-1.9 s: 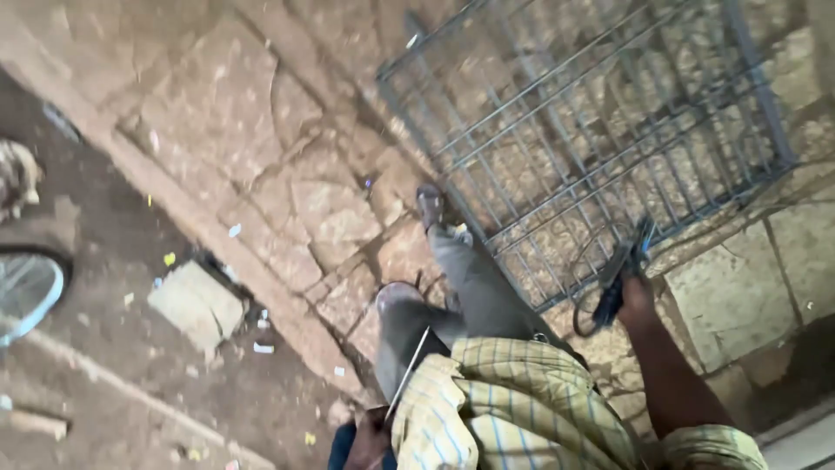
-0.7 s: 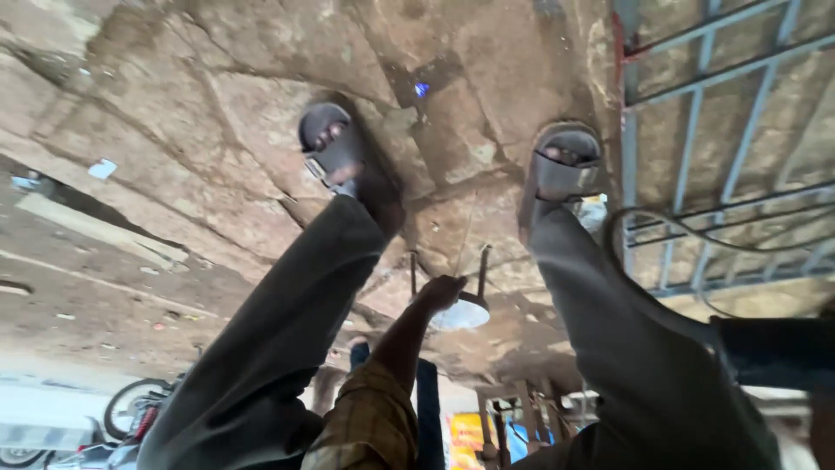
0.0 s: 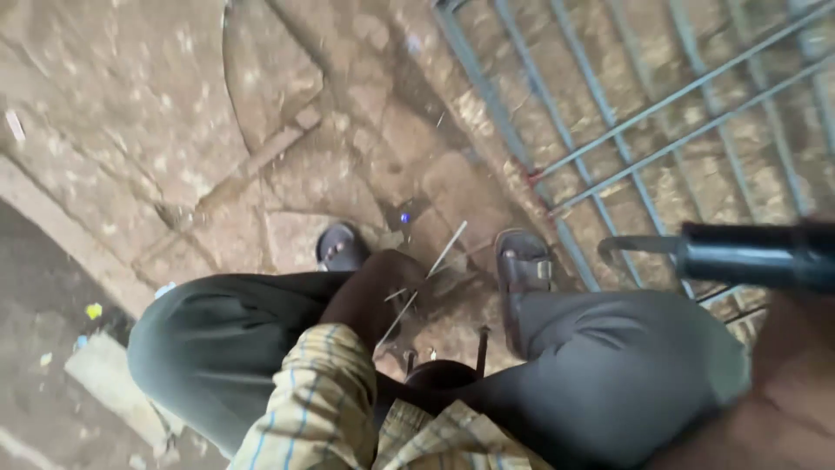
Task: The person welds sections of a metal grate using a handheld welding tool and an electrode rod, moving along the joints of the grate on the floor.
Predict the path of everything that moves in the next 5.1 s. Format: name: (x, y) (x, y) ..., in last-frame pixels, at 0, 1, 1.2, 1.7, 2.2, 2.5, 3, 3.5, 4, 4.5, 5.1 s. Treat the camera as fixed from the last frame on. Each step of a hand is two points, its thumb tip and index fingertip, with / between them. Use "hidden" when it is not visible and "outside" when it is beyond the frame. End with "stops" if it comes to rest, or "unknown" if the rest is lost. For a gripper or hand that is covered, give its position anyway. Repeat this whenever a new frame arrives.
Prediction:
black and blue welding electrode holder: (763, 256) (769, 135) (761, 110) (764, 49) (769, 54) (691, 78) (660, 74) (646, 81) stops
bunch of thin welding rods: (420, 287) outside outside outside outside outside (298, 49) (281, 54) (277, 58) (279, 60) (279, 65)
left hand: (450, 269)/(442, 277) outside outside outside outside outside (315, 42)/(311, 25) (307, 36)/(302, 27) (301, 42)/(297, 40) stops
right hand: (727, 193)/(711, 176) (722, 138)/(809, 106) (711, 113)/(792, 74) (770, 61)/(784, 22) (719, 56)/(752, 42) (655, 89)/(677, 73) (628, 90)/(656, 68) (610, 108)/(660, 79) (608, 109)/(659, 74) (612, 109)/(662, 75) (606, 113)/(659, 77)

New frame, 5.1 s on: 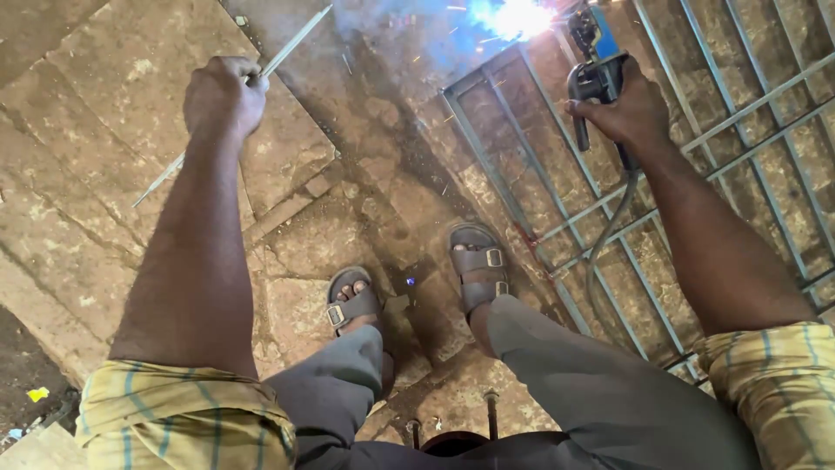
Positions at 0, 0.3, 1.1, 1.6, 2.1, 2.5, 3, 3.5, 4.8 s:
black and blue welding electrode holder: (599, 80) (595, 79) (591, 86) (594, 81) (595, 83) (506, 153) (509, 148) (503, 141) (512, 139)
bunch of thin welding rods: (237, 101) (237, 99) (242, 106) (244, 104) (234, 110) (233, 110) (242, 108) (253, 102) (254, 104)
left hand: (264, 77)/(256, 75) (262, 79)/(254, 76) (266, 84)/(259, 82) (267, 82)/(260, 81) (265, 86)/(259, 80) (266, 84)/(266, 78) (267, 79)/(271, 75) (278, 83)/(278, 74) (289, 75)/(280, 70)
right hand: (570, 111)/(613, 72) (566, 110)/(606, 72) (565, 117)/(590, 80) (566, 113)/(598, 75) (591, 112)/(613, 63) (523, 179)/(518, 126) (514, 166)/(511, 116) (501, 155)/(505, 104) (517, 159)/(529, 102)

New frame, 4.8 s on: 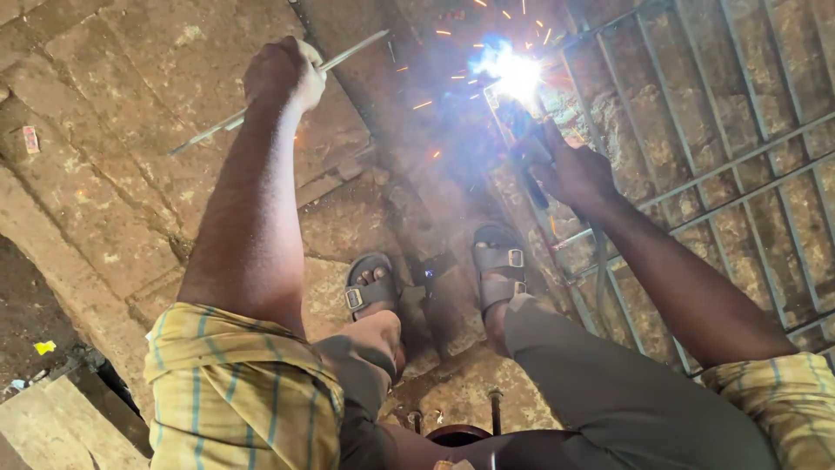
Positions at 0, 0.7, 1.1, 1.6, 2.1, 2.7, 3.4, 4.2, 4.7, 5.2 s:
bunch of thin welding rods: (282, 93) (280, 99) (242, 66) (247, 109) (250, 110) (252, 107) (261, 117) (333, 89) (426, 113) (414, 119)
left hand: (321, 67)/(311, 62) (314, 77)/(309, 74) (267, 48)/(241, 71) (277, 82)/(261, 91) (280, 86)/(267, 94) (281, 83)/(263, 88) (301, 104)/(291, 100) (363, 89)/(368, 78) (421, 139)/(471, 86) (401, 129)/(450, 85)
right hand: (534, 170)/(550, 117) (531, 172)/(547, 121) (547, 182)/(556, 129) (550, 177)/(557, 125) (542, 177)/(553, 127) (539, 171)/(550, 131) (537, 167)/(558, 122) (532, 174)/(552, 170) (539, 189)/(547, 142) (543, 186)/(547, 139)

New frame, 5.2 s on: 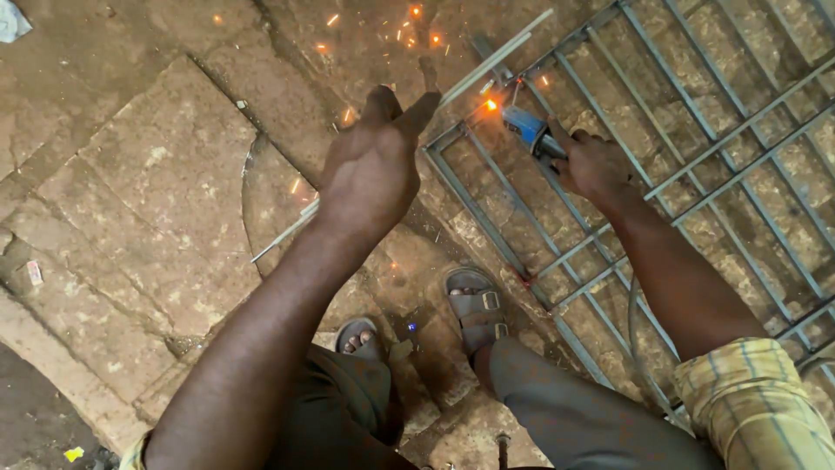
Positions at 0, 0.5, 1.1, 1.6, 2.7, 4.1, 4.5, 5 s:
black and blue welding electrode holder: (548, 144) (551, 141) (553, 143) (550, 146) (549, 149) (589, 140) (593, 136) (592, 132)
bunch of thin welding rods: (404, 132) (400, 134) (405, 127) (400, 135) (397, 145) (420, 132) (422, 141) (424, 140)
left hand: (394, 144)/(432, 92) (398, 142)/(426, 99) (398, 133)/(427, 95) (420, 120)/(428, 98) (427, 127)/(425, 122) (427, 131)/(450, 103) (435, 143)/(464, 110) (431, 142)/(466, 109)
right hand: (559, 164)/(553, 115) (558, 160)/(552, 116) (568, 165)/(553, 120) (546, 158)/(553, 122) (548, 171)/(559, 130) (602, 161)/(595, 116) (599, 156)/(599, 108) (599, 153)/(600, 106)

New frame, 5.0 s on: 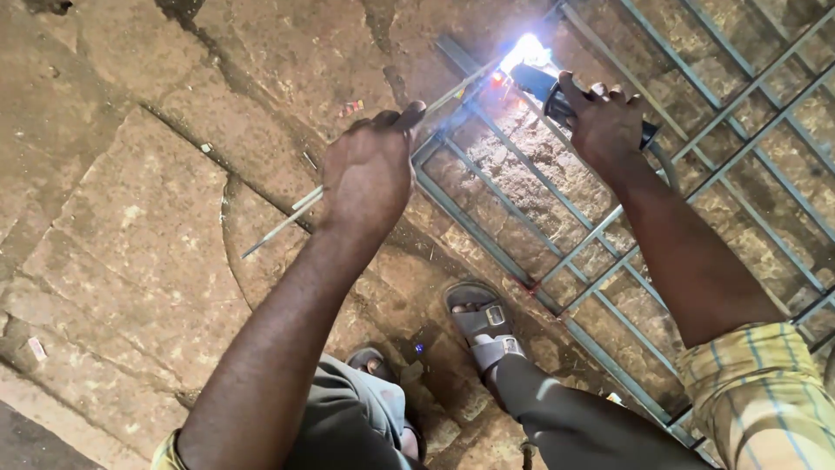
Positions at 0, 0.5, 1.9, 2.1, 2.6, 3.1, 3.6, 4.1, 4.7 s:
black and blue welding electrode holder: (564, 102) (561, 101) (563, 101) (569, 97) (571, 99) (584, 85) (596, 69) stops
left hand: (388, 149)/(417, 109) (389, 145)/(415, 114) (403, 127)/(400, 128) (401, 135)/(406, 126) (393, 135)/(392, 136) (382, 152)/(405, 120) (356, 158)/(355, 159) (369, 162)/(362, 160) (372, 166)/(374, 159)
right hand: (575, 122)/(565, 75) (570, 121)/(569, 73) (568, 116)/(575, 76) (570, 105)/(582, 71) (571, 113)/(586, 72) (601, 108)/(593, 64) (604, 91)/(603, 42) stops

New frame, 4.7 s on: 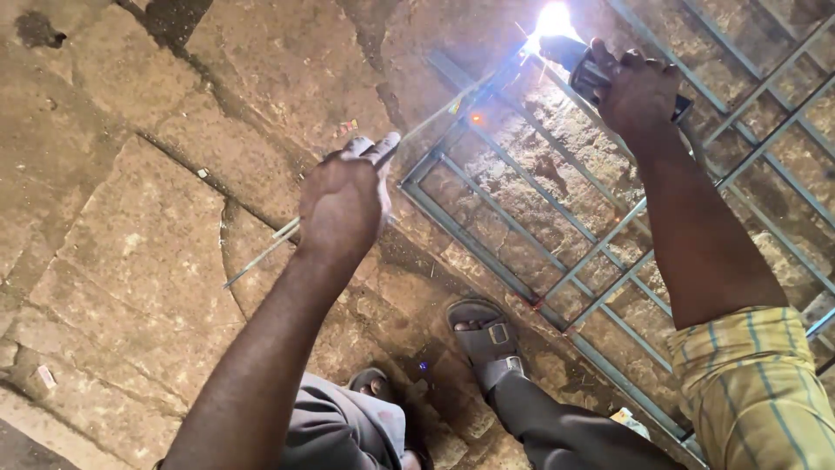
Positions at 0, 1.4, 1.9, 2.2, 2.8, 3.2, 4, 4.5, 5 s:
black and blue welding electrode holder: (590, 73) (597, 71) (594, 72) (600, 67) (652, 108) (680, 262) (577, 272) (574, 254) (569, 253)
bunch of thin welding rods: (365, 171) (368, 174) (361, 177) (343, 183) (324, 173) (317, 224) (243, 224) (253, 263) (364, 330)
left hand: (364, 180)/(365, 174) (373, 186)/(376, 174) (369, 194)/(365, 184) (356, 180)/(368, 154) (329, 172)/(339, 136) (339, 212)/(349, 175) (278, 210)/(292, 179) (246, 273)/(244, 252) (341, 349)/(365, 317)
right hand: (601, 89)/(599, 45) (602, 91)/(623, 66) (604, 87)/(619, 60) (599, 79)/(607, 42) (673, 108)/(642, 108) (702, 275)/(667, 251) (612, 258)/(581, 260) (579, 231)/(578, 236) (576, 233)/(573, 235)

